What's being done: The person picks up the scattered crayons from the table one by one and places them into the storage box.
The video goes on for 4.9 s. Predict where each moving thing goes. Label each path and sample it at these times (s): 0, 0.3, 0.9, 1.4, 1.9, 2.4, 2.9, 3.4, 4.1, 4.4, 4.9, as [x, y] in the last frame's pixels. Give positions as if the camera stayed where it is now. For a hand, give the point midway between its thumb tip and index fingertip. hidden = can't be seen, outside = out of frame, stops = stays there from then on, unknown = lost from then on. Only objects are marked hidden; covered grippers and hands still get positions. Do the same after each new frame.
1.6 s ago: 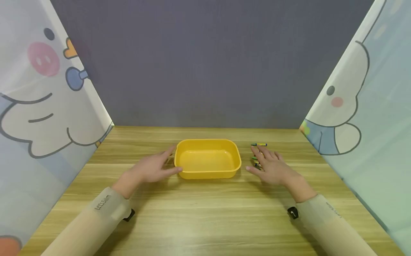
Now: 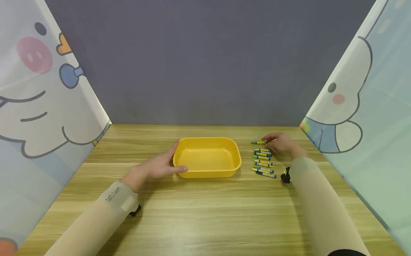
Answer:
teal-tipped crayon: [259, 142] [259, 143] [253, 132] [229, 131] [206, 139] [192, 140] [192, 147] [191, 156] stops
right hand: [267, 143] [265, 144] [256, 134] [233, 133] [209, 139] [196, 140] [194, 147] [192, 156] stops

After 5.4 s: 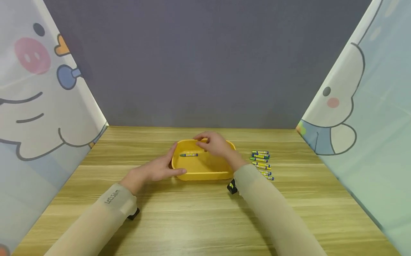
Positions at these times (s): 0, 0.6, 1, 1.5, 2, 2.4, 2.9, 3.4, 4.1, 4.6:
yellow-tipped crayon: [260, 152] [260, 152] [260, 152] [263, 151] [257, 144] [242, 139] [218, 141] [198, 149] [186, 155] [189, 157]
right hand: [194, 142] [249, 138] [264, 149] [269, 152] [263, 145] [247, 141] [223, 142] [202, 150] [188, 156] [190, 158]

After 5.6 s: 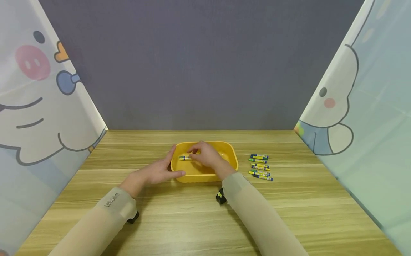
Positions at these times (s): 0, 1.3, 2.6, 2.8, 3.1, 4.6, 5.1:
blue-tipped crayon: [259, 155] [259, 155] [246, 144] [239, 141] [225, 141] [185, 157] [188, 162]
right hand: [186, 156] [264, 155] [251, 145] [245, 144] [230, 143] [187, 158] [189, 163]

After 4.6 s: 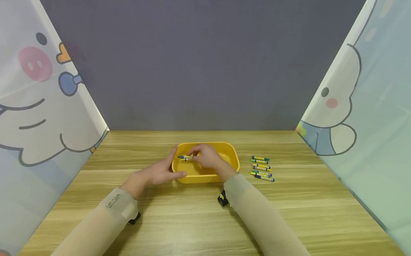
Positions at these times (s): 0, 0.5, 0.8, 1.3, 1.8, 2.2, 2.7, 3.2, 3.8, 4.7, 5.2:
dark green-tipped crayon: [260, 158] [260, 158] [260, 158] [260, 158] [260, 158] [260, 158] [260, 158] [260, 158] [260, 158] [264, 158] [257, 149]
right hand: [188, 159] [190, 164] [190, 163] [190, 163] [190, 163] [189, 163] [190, 154] [230, 146] [261, 154] [267, 159] [260, 152]

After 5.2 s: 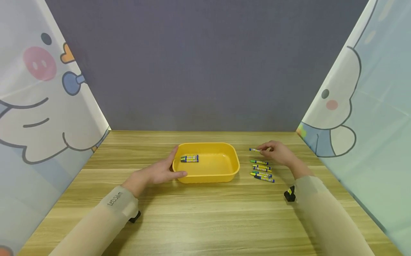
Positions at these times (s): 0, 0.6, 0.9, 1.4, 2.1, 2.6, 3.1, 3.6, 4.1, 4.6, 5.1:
dark green-tipped crayon: [258, 150] [227, 144] [210, 149] [192, 155] [190, 163] stops
right hand: [260, 152] [229, 147] [211, 151] [191, 157] [188, 164] [188, 165] [187, 161] [211, 151] [249, 154] [265, 163] [264, 163]

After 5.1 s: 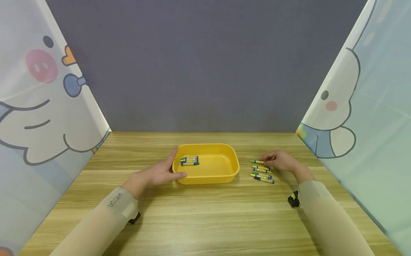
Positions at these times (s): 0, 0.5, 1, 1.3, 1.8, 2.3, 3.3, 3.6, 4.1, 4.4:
light green-tipped crayon: [259, 162] [248, 152] [224, 152] [210, 156] [190, 159] [190, 164] stops
right hand: [264, 164] [254, 155] [230, 154] [214, 158] [192, 162] [191, 165] [191, 167] [195, 160] [231, 155] [257, 164]

